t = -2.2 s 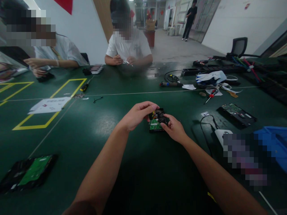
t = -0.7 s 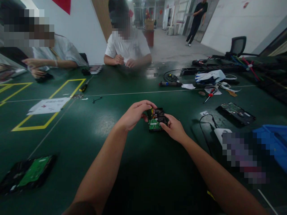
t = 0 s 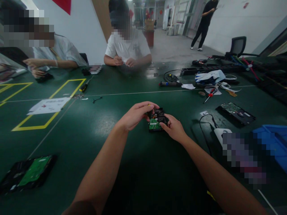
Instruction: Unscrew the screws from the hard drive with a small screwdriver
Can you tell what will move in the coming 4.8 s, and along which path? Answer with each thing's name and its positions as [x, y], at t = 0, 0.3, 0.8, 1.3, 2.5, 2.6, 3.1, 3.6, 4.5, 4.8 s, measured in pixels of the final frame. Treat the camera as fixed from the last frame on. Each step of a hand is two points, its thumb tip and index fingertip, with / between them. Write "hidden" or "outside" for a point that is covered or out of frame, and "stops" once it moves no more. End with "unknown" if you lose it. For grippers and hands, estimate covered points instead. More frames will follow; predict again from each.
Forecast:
left hand: [155, 106]/[159, 109] [153, 107]/[154, 105] [152, 107]/[156, 109] [149, 106]/[153, 108] [153, 105]/[156, 107] [152, 105]/[155, 107] [155, 108]/[157, 109] [156, 109]/[158, 110] [156, 108]/[158, 107] [155, 109]/[155, 107]

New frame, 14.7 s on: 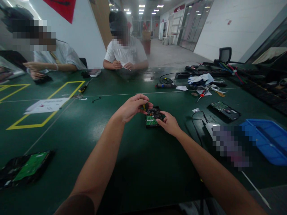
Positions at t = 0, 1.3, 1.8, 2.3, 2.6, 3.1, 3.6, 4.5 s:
left hand: [148, 101]/[149, 100] [149, 101]/[148, 100] [150, 101]/[150, 100] [149, 103]/[152, 104] [149, 103]/[152, 104] [149, 104]/[154, 105] [149, 104]/[153, 104] [149, 103]/[150, 102]
right hand: [158, 119]/[160, 112] [159, 120]/[157, 119] [158, 120]/[157, 113] stops

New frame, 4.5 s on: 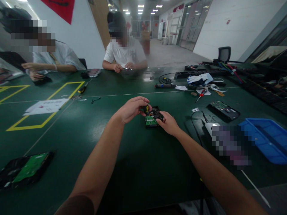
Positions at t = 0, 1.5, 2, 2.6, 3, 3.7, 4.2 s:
left hand: [148, 103]/[149, 102] [152, 102]/[153, 107] [151, 102]/[153, 106] [151, 102]/[152, 106] [151, 102]/[151, 105] [150, 102]/[150, 103] [149, 102]/[152, 102]
right hand: [157, 119]/[158, 111] [158, 119]/[157, 113] [157, 123]/[155, 121] [156, 127]/[154, 121] [156, 125]/[154, 120] stops

